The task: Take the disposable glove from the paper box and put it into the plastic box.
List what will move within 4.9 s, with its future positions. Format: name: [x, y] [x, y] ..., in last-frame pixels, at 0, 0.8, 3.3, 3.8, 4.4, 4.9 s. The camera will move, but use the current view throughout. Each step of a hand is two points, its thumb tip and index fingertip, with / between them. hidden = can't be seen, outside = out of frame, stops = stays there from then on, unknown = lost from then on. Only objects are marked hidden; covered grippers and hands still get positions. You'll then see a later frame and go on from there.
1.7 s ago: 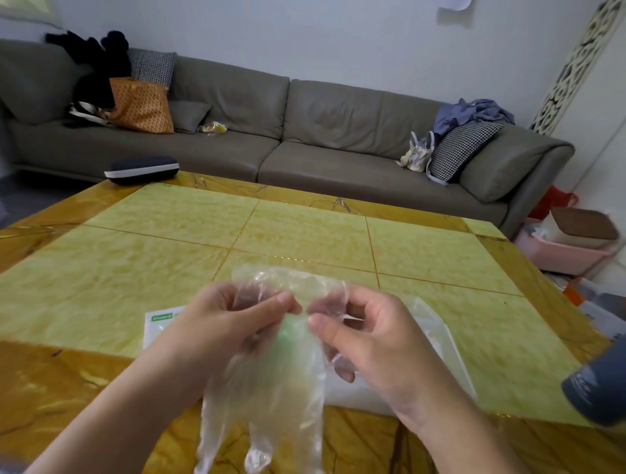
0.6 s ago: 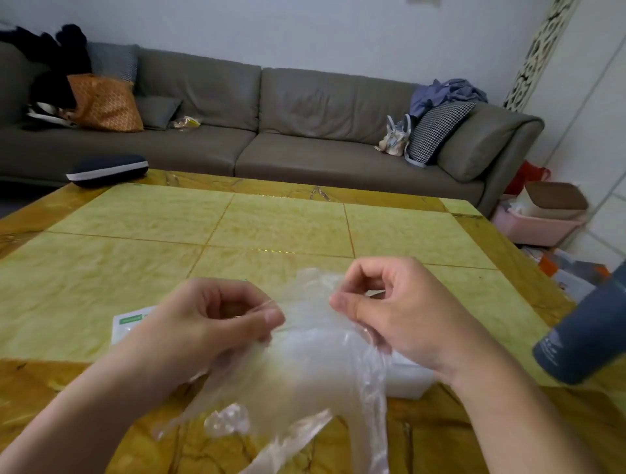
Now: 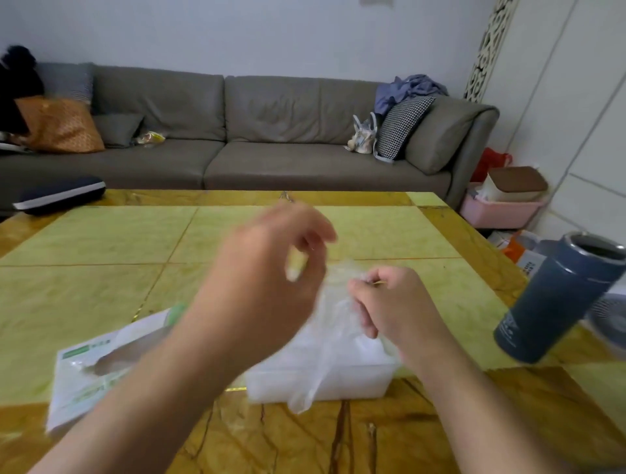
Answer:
clear disposable glove: hidden hidden [166, 344] [144, 342] [140, 285] [232, 299]
white and green paper glove box: [117, 366] [117, 366] [122, 343] [134, 371] [75, 383] [95, 384]
left hand: [319, 248]/[333, 237] [303, 343]/[318, 325] [158, 364]/[178, 353] [134, 324]/[139, 321] [103, 282]/[107, 254] [205, 343]/[211, 288]
right hand: [359, 288]/[363, 304] [380, 320]/[369, 292] outside/[194, 389] [188, 455]/[178, 378] [186, 377]/[148, 340] [254, 288]/[258, 286]

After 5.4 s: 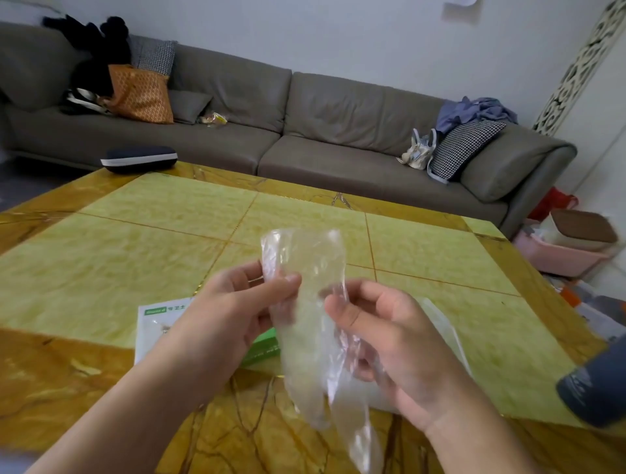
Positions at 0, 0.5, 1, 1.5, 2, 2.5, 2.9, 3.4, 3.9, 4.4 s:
clear disposable glove: [313, 327] [280, 300] [320, 328] [348, 330] [354, 329] [353, 335] [357, 333] [362, 334] [379, 345] [404, 346]
left hand: [303, 288]/[308, 282] [274, 259]/[253, 264] [314, 299]/[293, 300] [290, 263]/[313, 298] [288, 288]/[279, 278] [299, 300]/[297, 306] [294, 292]/[278, 330] [294, 296]/[301, 312] [319, 296]/[316, 309] [430, 268]/[432, 260]
right hand: [323, 310]/[323, 310] [351, 309]/[360, 313] [345, 287]/[342, 272] [380, 288]/[380, 290] [379, 292]/[379, 292] [386, 294]/[387, 295] [392, 293]/[392, 295] [400, 292]/[400, 293] [403, 322]/[391, 322] [434, 307]/[429, 320]

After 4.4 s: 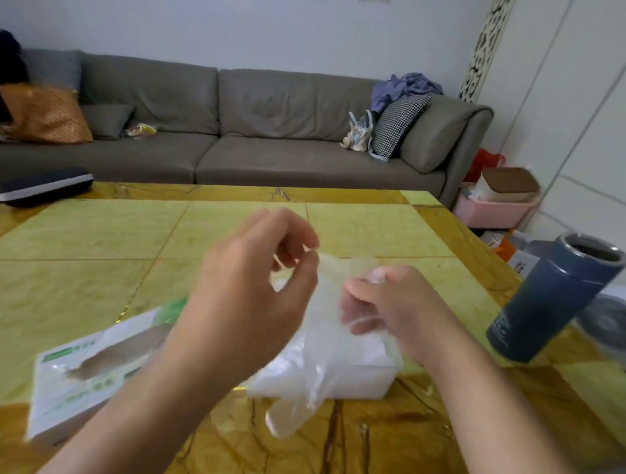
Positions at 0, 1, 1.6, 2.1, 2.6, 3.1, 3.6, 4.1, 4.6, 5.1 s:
clear disposable glove: [328, 332] [342, 331] [331, 340] [328, 354] [325, 360] hidden hidden hidden hidden hidden
clear disposable glove: hidden hidden hidden hidden hidden hidden hidden [143, 350] [119, 294] [190, 321]
white and green paper glove box: [112, 369] [112, 369] [112, 369] [112, 369] [112, 369] [112, 369] [125, 355] [146, 375] [154, 375] [123, 371]
left hand: [312, 253]/[313, 245] [336, 343]/[324, 317] [335, 362]/[320, 333] [307, 360]/[308, 343] [278, 375]/[296, 319] [237, 304]/[253, 302] [138, 362]/[134, 386] [125, 335]/[128, 346] [103, 275]/[115, 283] [189, 335]/[204, 325]
right hand: [352, 287]/[348, 301] [379, 316]/[388, 321] [349, 351]/[347, 334] [336, 381]/[340, 368] [345, 378]/[339, 330] [342, 320]/[316, 301] [176, 427]/[149, 351] [173, 440]/[154, 350] [167, 422]/[148, 348] [221, 274]/[225, 282]

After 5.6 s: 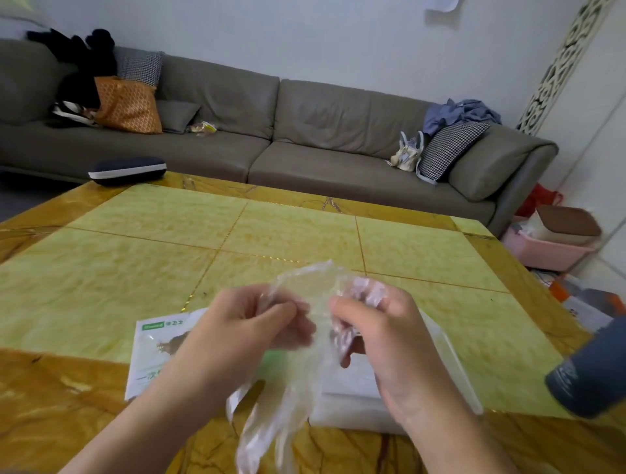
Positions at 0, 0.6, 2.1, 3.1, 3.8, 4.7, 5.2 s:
clear disposable glove: [298, 352] [312, 365] [387, 368] [384, 377] hidden hidden hidden
clear disposable glove: hidden hidden hidden hidden hidden [213, 332] [213, 268]
white and green paper glove box: [181, 352] [181, 352] [181, 352] [181, 352] [181, 352] [208, 353] [200, 354]
left hand: [294, 304]/[306, 317] [295, 312]/[303, 331] [384, 394]/[379, 364] [352, 376]/[351, 368] [233, 308]/[248, 311] [219, 306]/[211, 291] [190, 257]/[201, 271]
right hand: [332, 308]/[345, 326] [370, 290]/[359, 315] [403, 362]/[407, 362] [401, 401]/[403, 356] [326, 361]/[303, 306] [237, 472]/[237, 394] [237, 394]/[227, 326]

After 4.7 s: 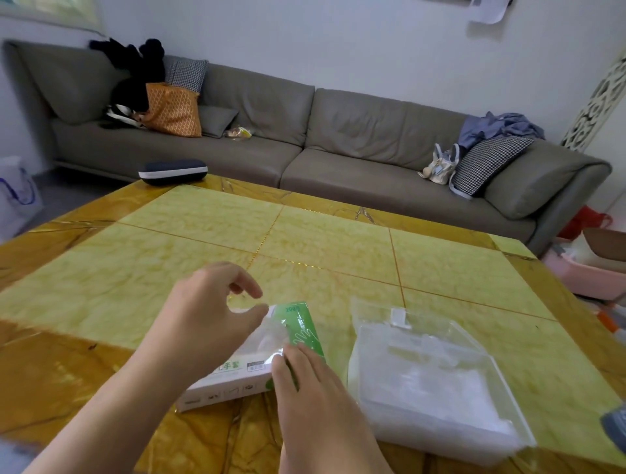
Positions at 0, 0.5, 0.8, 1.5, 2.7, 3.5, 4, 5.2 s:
clear disposable glove: [262, 337] [268, 275] [311, 303] [357, 379] [365, 366] [451, 367] [456, 385] [422, 389]
left hand: [268, 312]/[261, 297] [247, 263]/[255, 277] [301, 296]/[301, 331] [348, 323]/[355, 345] [305, 282]/[316, 298] [451, 366]/[442, 351] [427, 404]/[426, 361] [401, 398]/[386, 370]
right hand: outside/[275, 401] [281, 402]/[273, 332] [371, 317]/[377, 265] [396, 328]/[403, 341] [411, 326]/[403, 363] [485, 354]/[490, 379] [503, 372]/[521, 370] [431, 414]/[421, 361]

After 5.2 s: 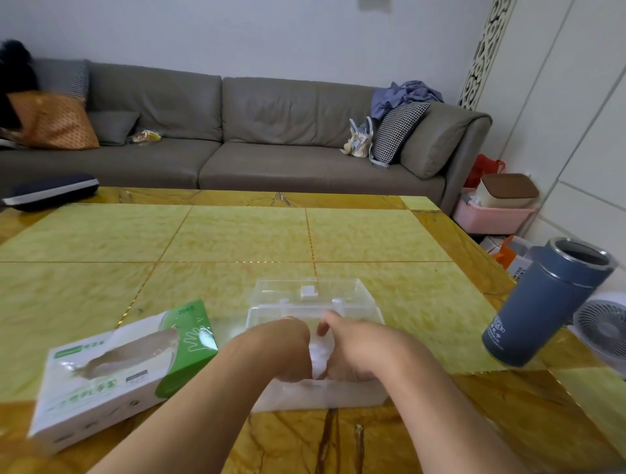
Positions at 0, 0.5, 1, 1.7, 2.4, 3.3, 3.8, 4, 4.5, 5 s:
clear disposable glove: hidden hidden hidden [133, 346] [132, 367] [181, 310] [214, 367] [216, 358] [268, 285] [269, 294]
white and green paper glove box: [125, 371] [125, 371] [134, 353] [127, 377] [115, 385] [83, 387] stops
left hand: [299, 368]/[289, 345] [187, 329]/[216, 319] [138, 349]/[116, 372] [118, 319]/[119, 328] [105, 370]/[172, 337] [149, 314]/[166, 299] [202, 348]/[217, 342] [196, 333]/[202, 328] [133, 273]/[205, 318] [244, 338]/[220, 383]
right hand: [326, 375]/[320, 328] [325, 329]/[318, 315] outside/[183, 400] [174, 430]/[166, 365] [178, 417]/[156, 357] [188, 290]/[221, 260] [253, 285]/[239, 287] [267, 282]/[253, 287] [332, 249]/[317, 252] [341, 249]/[325, 253]

